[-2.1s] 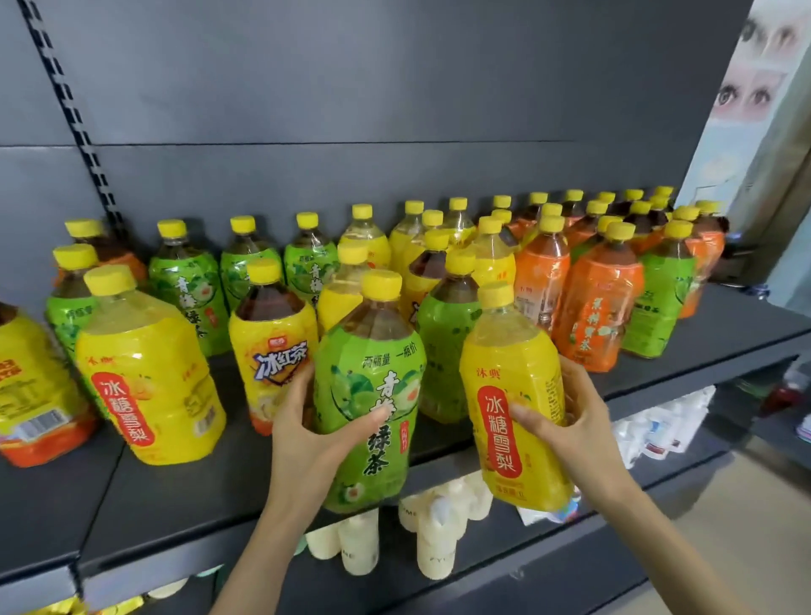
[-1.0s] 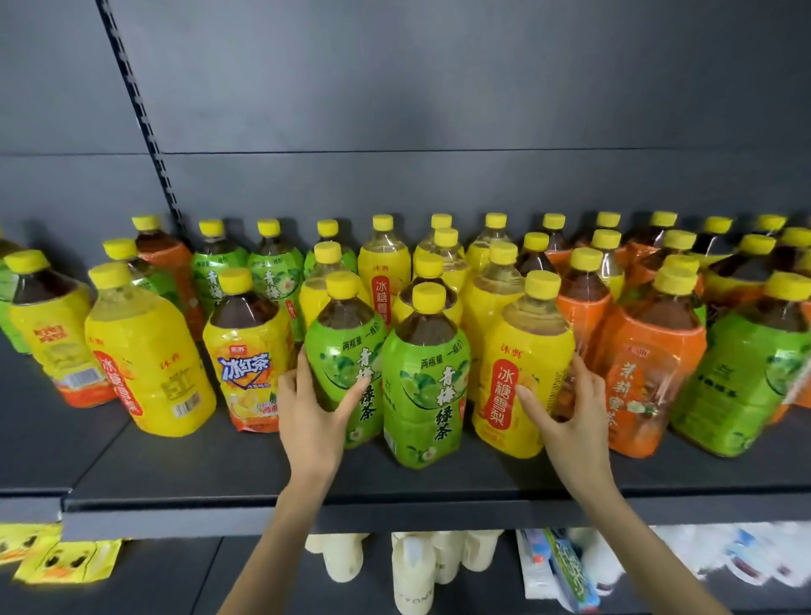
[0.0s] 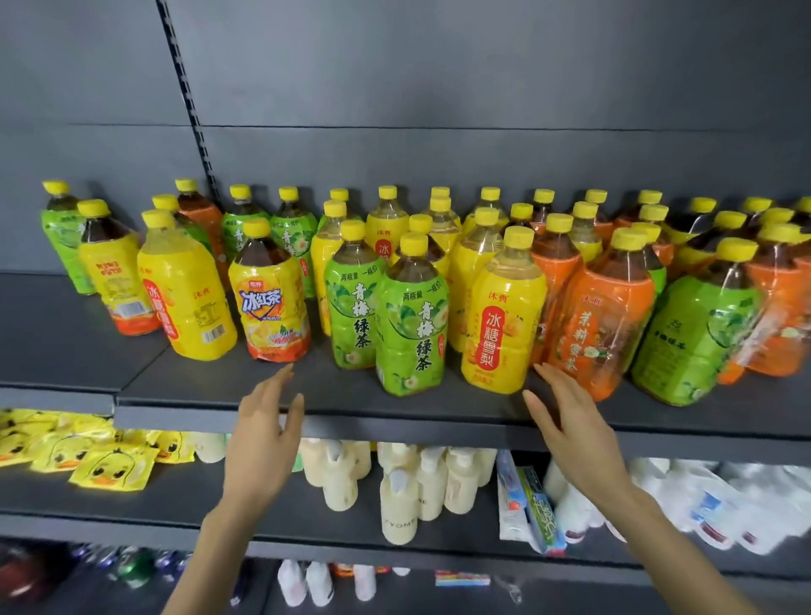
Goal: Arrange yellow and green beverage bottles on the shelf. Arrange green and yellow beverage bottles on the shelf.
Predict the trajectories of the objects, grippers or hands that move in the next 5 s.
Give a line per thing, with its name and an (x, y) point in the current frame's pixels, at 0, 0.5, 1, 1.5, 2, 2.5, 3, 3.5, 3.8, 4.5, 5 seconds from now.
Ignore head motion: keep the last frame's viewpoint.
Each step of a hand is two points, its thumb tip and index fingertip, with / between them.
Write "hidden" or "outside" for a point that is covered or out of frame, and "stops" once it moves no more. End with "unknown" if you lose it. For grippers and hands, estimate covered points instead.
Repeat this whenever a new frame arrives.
green plum tea bottle: (66, 241) (66, 241) (66, 241) (66, 241) (66, 241) (74, 240) (73, 248) (12, 283) (10, 314) (27, 347) (155, 349)
yellow-label iced black tea bottle: (118, 273) (118, 273) (118, 273) (118, 273) (118, 273) (110, 269) (114, 273) (62, 308) (60, 341) (169, 417) (295, 431)
left hand: (299, 398)/(291, 365) (114, 481)/(109, 450) outside outside outside (76, 245)/(49, 206) (74, 248)/(61, 225) outside/(17, 264) outside/(10, 290) outside/(46, 310) (128, 345)/(169, 306)
right hand: (528, 394)/(534, 365) (401, 465)/(430, 438) (185, 444)/(238, 408) (81, 365)/(130, 348) (67, 268)/(103, 225) (68, 253)/(108, 214) (63, 269)/(120, 235) outside/(82, 274) outside/(73, 296) (110, 401)/(191, 366) (254, 416)/(329, 379)

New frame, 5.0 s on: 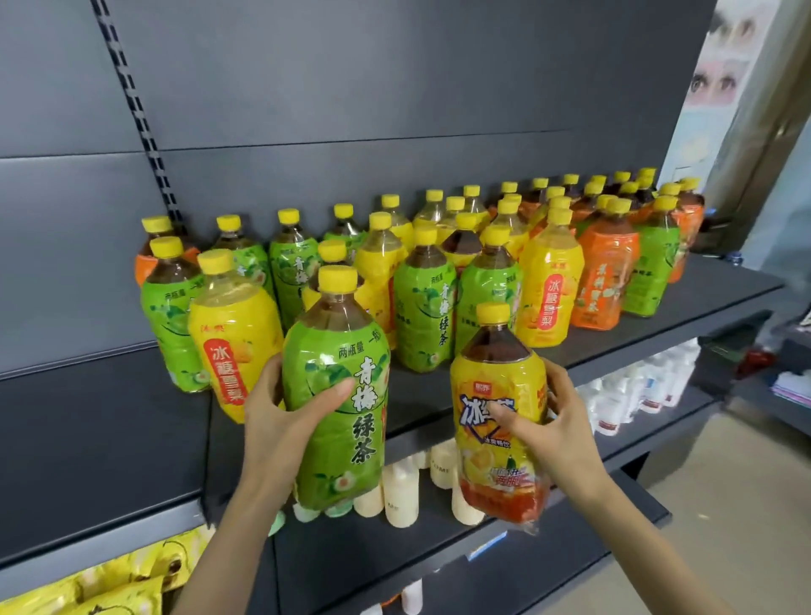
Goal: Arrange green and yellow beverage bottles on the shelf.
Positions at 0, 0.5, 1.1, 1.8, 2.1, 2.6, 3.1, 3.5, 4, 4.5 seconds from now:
green plum tea bottle: (337, 396) (532, 386) (610, 360) (746, 309) (748, 264) (731, 242) (720, 230) (714, 234) stops
yellow-label iced black tea bottle: (501, 418) (640, 375) (702, 355) (793, 293) (793, 261) (748, 218) (701, 207) stops
left hand: (352, 392)/(323, 348) (576, 377)/(510, 345) (665, 349)/(580, 321) (793, 300)/(732, 282) (793, 255)/(738, 239) (771, 230)/(709, 223) (747, 225)/(698, 215) (732, 252)/(709, 241) (718, 323)/(695, 322) (655, 386)/(631, 376)
right hand: (486, 414)/(517, 361) (637, 376)/(639, 326) (703, 355)/(696, 316) (793, 291)/(775, 263) (788, 258)/(784, 234) (743, 214)/(737, 201) (709, 213)/(686, 201) (717, 241)/(704, 232) (762, 288)/(736, 286) (723, 314)/(690, 306)

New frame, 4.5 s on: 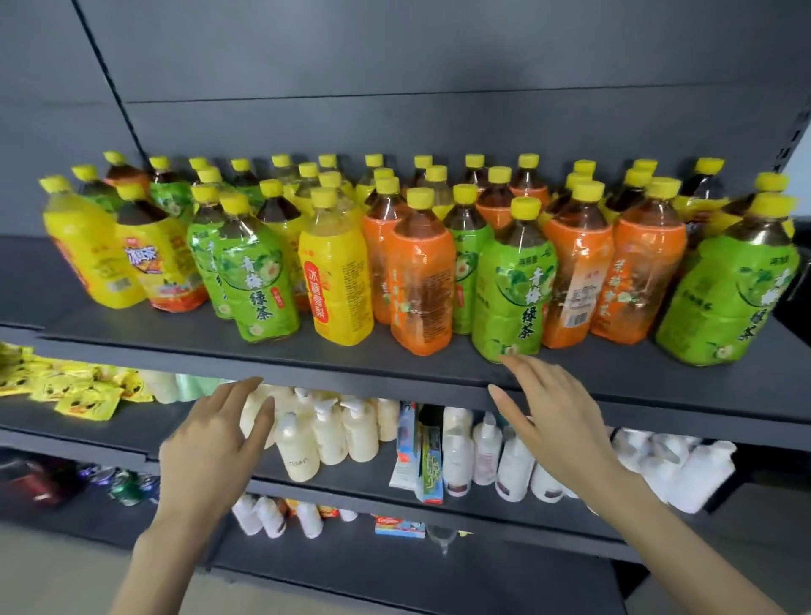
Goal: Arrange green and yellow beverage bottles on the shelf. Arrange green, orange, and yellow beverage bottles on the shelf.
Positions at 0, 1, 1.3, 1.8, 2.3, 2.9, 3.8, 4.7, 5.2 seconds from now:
green plum tea bottle: (96, 194) (96, 194) (96, 194) (96, 194) (96, 194) (44, 220) (21, 242) (26, 243) (16, 256)
yellow pear drink bottle: (93, 249) (93, 249) (93, 249) (93, 249) (90, 244) (129, 238) (133, 232) stops
orange jasmine honey tea bottle: (125, 178) (125, 178) (125, 178) (125, 178) (125, 178) (125, 178) (125, 178) (128, 210) (42, 235)
left hand: (265, 404)/(257, 385) (67, 333)/(77, 323) outside outside (77, 236)/(69, 194) (57, 231)/(58, 199) (25, 260)/(58, 222) (129, 216)/(124, 198) (28, 244)/(56, 218)
right hand: (497, 386)/(505, 364) (232, 340)/(262, 324) (116, 337)/(157, 321) (41, 283)/(66, 252) (32, 233)/(62, 190) (89, 223)/(117, 191) (5, 229)/(59, 203) (12, 229)/(82, 206) (0, 234)/(68, 213)

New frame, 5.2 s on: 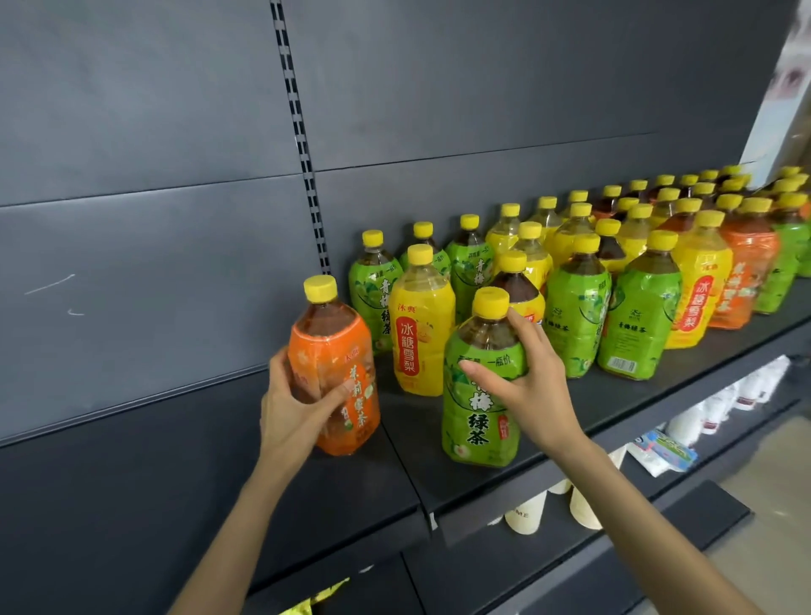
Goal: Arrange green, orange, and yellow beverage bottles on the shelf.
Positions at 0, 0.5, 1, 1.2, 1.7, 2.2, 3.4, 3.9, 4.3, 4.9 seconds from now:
green plum tea bottle: (484, 383) (553, 405) (770, 399) (810, 402) (773, 402) (703, 425) (338, 434) (311, 350) (375, 314) (397, 298)
yellow pear drink bottle: (421, 326) (421, 326) (421, 326) (421, 326) (421, 326) (421, 326) (423, 327) (440, 361) (464, 362) (464, 363)
orange jasmine honey tea bottle: (333, 372) (413, 402) (624, 367) (602, 349) (591, 338) (584, 333) stops
left hand: (360, 386)/(305, 346) (436, 424)/(382, 363) (658, 382)/(578, 327) (628, 359)/(560, 314) (604, 353)/(539, 315) (735, 463)/(639, 391) (381, 467)/(319, 424) (340, 371)/(296, 344) (401, 327)/(350, 301) (399, 337)/(363, 317)
right hand: (462, 359)/(494, 304) (538, 378)/(561, 314) (745, 380)/(764, 309) (785, 382)/(798, 314) (753, 383)/(757, 329) (694, 402)/(678, 343) (399, 312)/(432, 258) (436, 360)/(452, 298) (468, 362)/(475, 296) (471, 360)/(472, 296)

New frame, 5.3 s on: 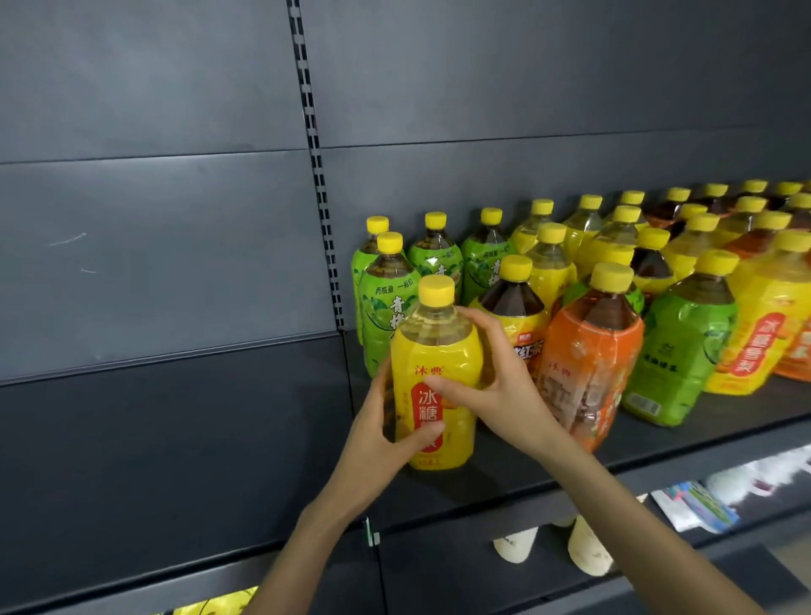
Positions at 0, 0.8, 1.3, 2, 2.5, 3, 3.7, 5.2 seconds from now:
green plum tea bottle: (681, 345) (681, 345) (689, 345) (714, 354) (765, 329) outside (565, 132) (481, 276)
left hand: (448, 419)/(405, 349) (518, 410)/(472, 368) (643, 373)/(597, 308) (657, 374)/(578, 308) (568, 290)/(527, 241) (543, 285)/(520, 244) (459, 292)/(406, 259) (445, 287)/(415, 306)
right hand: (426, 380)/(449, 309) (670, 380)/(660, 367) (691, 350)/(727, 278) (721, 283)/(690, 262) (768, 255)/(730, 224) (778, 93)/(762, 67) (559, 37)/(558, 20) (537, 250)/(528, 228)

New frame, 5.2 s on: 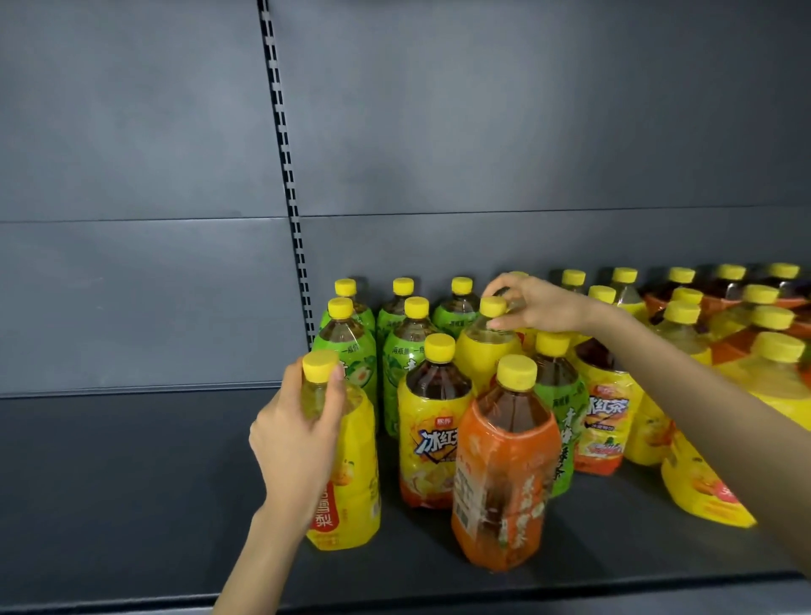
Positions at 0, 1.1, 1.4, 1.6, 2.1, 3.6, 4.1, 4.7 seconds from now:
green plum tea bottle: (563, 408) (563, 408) (563, 408) (563, 408) (558, 416) (467, 343) (474, 345) (474, 345)
orange jasmine honey tea bottle: (504, 469) (504, 469) (504, 469) (504, 469) (511, 465) (471, 477) (464, 475) (507, 447)
yellow pear drink bottle: (485, 351) (526, 338) (534, 339) stops
left hand: (332, 367)/(324, 378) (332, 365)/(323, 374) (330, 367)/(322, 374) (343, 368)/(322, 377) (576, 459)/(509, 357) (513, 486)/(449, 391) (498, 511)/(439, 424) (536, 477)/(496, 407)
right hand: (486, 328)/(482, 304) (525, 307)/(532, 285) (534, 277)/(525, 263) (555, 339)/(533, 319) (546, 423)/(534, 330) (463, 356)/(469, 288) (489, 379)/(495, 324) (665, 498)/(668, 459)

